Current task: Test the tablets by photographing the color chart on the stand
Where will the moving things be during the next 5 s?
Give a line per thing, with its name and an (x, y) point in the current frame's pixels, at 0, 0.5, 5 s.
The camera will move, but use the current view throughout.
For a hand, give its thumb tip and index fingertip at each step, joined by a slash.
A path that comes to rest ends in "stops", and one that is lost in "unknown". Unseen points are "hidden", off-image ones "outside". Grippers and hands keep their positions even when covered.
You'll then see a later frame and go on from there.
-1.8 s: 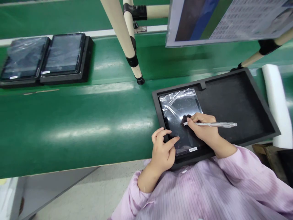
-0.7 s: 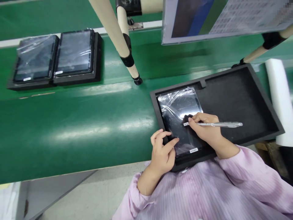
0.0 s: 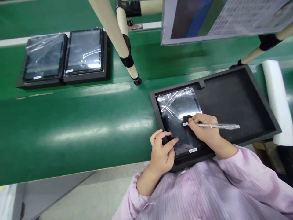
black foam tray: (215, 116) (214, 117) (190, 121)
tablet with wrinkled film: (181, 122) (180, 123) (173, 122)

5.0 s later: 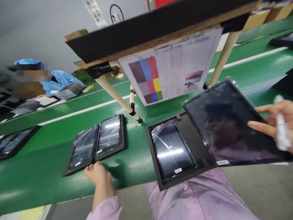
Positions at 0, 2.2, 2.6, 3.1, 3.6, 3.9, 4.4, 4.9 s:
silver pen: hidden (252, 56) (209, 128) (210, 126) (210, 120) (212, 123) stops
black foam tray: (188, 147) hidden (179, 151) (184, 150) (185, 150) (183, 151) stops
tablet with wrinkled film: (172, 149) hidden (159, 155) stops

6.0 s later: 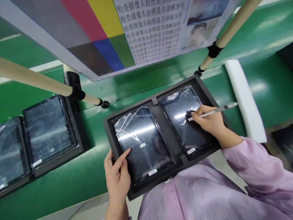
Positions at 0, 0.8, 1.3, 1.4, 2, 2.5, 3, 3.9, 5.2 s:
right hand: (189, 112)/(200, 120) (191, 112)/(199, 119) (191, 112)/(200, 119) (191, 112)/(201, 120) (193, 111)/(202, 119) (192, 111)/(201, 118) (193, 111)/(201, 118) (192, 111)/(203, 119) (195, 111)/(204, 118)

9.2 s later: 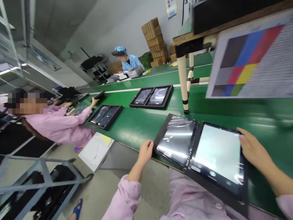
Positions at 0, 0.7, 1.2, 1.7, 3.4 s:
black foam tray: (199, 153) (248, 165) (248, 165) (248, 165) (241, 150)
film-covered black tablet: (176, 141) (226, 151) (226, 151) (226, 151) (227, 141)
film-covered black tablet: (218, 156) outside outside outside (273, 154)
black foam tray with two tablets: (152, 97) (163, 94) (153, 112) (166, 136) (177, 134)
left hand: (156, 142)/(154, 142) (174, 106)/(170, 104) (168, 134)/(164, 136) (195, 171)/(189, 152) (198, 142)/(191, 132)

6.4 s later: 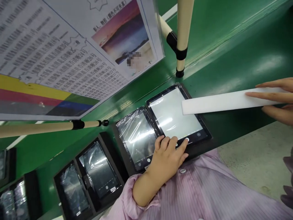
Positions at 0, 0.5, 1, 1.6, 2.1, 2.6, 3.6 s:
black foam tray: (158, 131) (158, 131) (158, 131) (161, 144) (156, 162) stops
film-covered black tablet: (137, 138) (137, 138) (137, 138) (136, 138) (137, 150) (112, 170) (127, 160)
film-covered black tablet: (178, 117) (178, 117) (178, 117) (175, 144) hidden hidden hidden
white foam strip: (233, 101) (242, 100) (252, 100) stops
left hand: (185, 151)/(186, 141) (154, 172)/(157, 162) (153, 170)/(152, 160) (128, 169)/(113, 154) (113, 188)/(117, 160) outside outside

